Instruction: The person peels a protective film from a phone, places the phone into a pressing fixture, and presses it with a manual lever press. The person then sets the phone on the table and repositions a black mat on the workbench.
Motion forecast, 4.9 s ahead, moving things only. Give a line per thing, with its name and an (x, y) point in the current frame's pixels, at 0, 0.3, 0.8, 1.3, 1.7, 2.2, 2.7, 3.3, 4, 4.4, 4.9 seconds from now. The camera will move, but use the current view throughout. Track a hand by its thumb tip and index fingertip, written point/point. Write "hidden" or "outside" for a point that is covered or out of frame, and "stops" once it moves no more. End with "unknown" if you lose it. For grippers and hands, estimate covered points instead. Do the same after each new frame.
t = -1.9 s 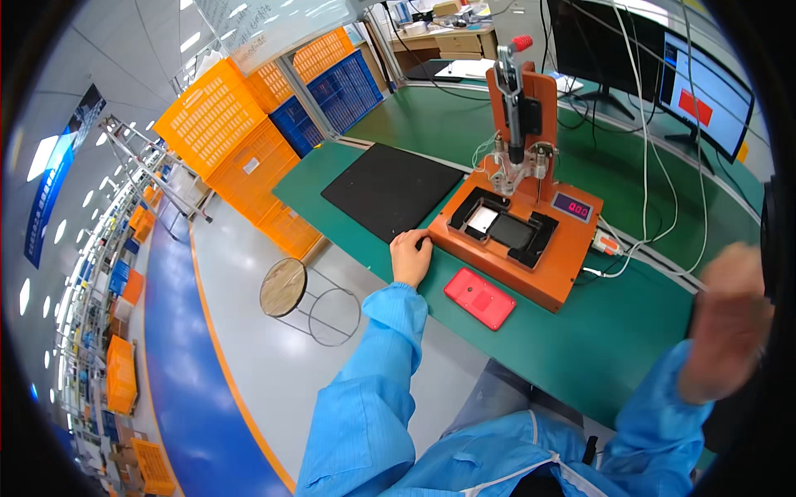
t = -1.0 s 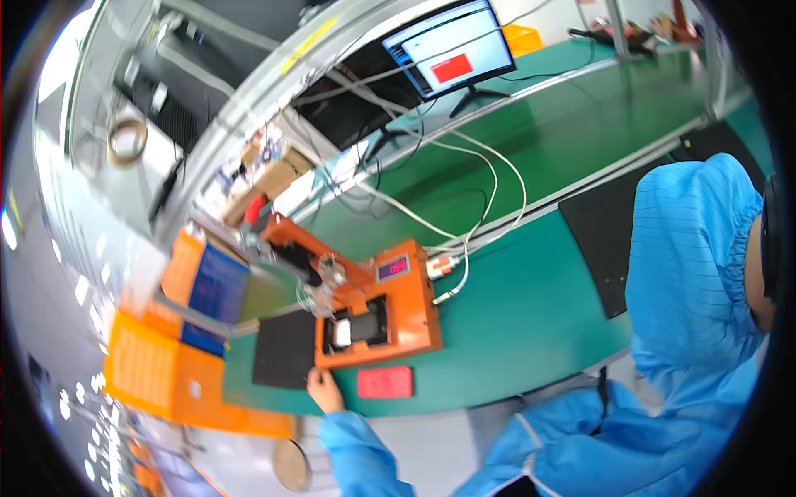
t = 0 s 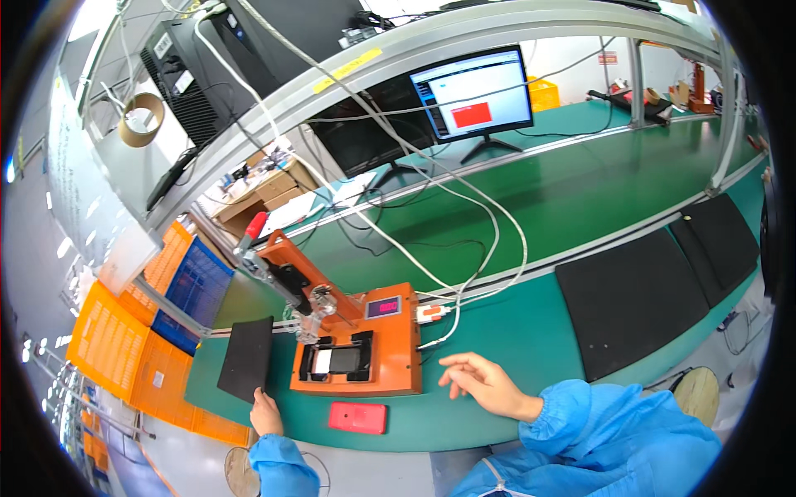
black foam mat: (246, 359) (175, 416) (249, 394) (580, 206) (636, 285) (620, 307) (631, 265) (601, 268) (682, 251) (694, 251) (694, 251)
black foam mat: (628, 299) (628, 299) (628, 299) (628, 299) (628, 299) (628, 299) (632, 277) hidden hidden hidden hidden
left hand: (266, 398)/(258, 390) (221, 472)/(216, 473) (226, 465)/(212, 454) (526, 481)/(515, 455) (514, 361)/(516, 336) (570, 322)/(565, 319) (586, 324)/(570, 287) (551, 333)/(541, 304) (572, 355)/(574, 338) (569, 352)/(573, 338) (550, 349)/(551, 363)
right hand: (455, 374)/(443, 362) (445, 411)/(433, 397) outside/(248, 486) (624, 327)/(595, 296) (706, 273)/(700, 268) (676, 276)/(686, 265) (707, 255)/(703, 237) (694, 293)/(683, 288) (697, 296)/(690, 286) (698, 300)/(685, 311) (534, 344)/(518, 341)

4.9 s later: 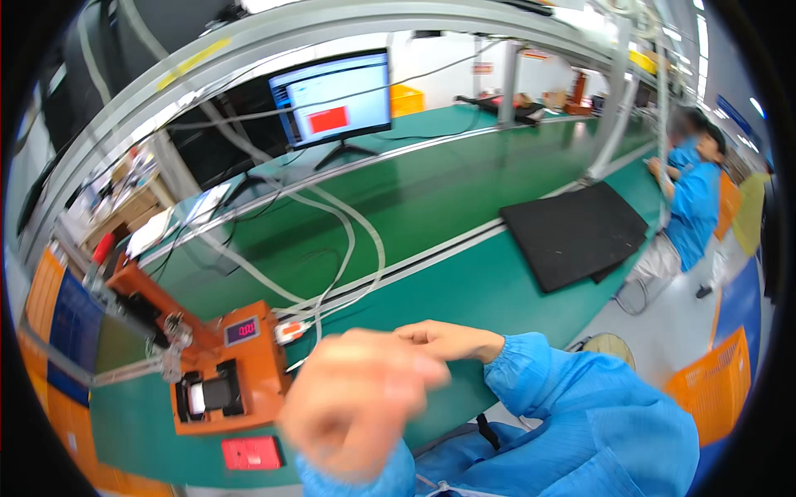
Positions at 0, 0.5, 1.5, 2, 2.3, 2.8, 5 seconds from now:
left hand: (395, 383)/(404, 396) (210, 457)/(225, 461) (219, 457)/(209, 480) (245, 485)/(234, 474) (271, 403)/(242, 386) (348, 375)/(318, 363) unknown
right hand: (399, 353)/(381, 353) (374, 348)/(357, 355) (387, 340)/(370, 349) (386, 338)/(369, 348) (376, 346)/(359, 355) (365, 341)/(350, 351) unknown

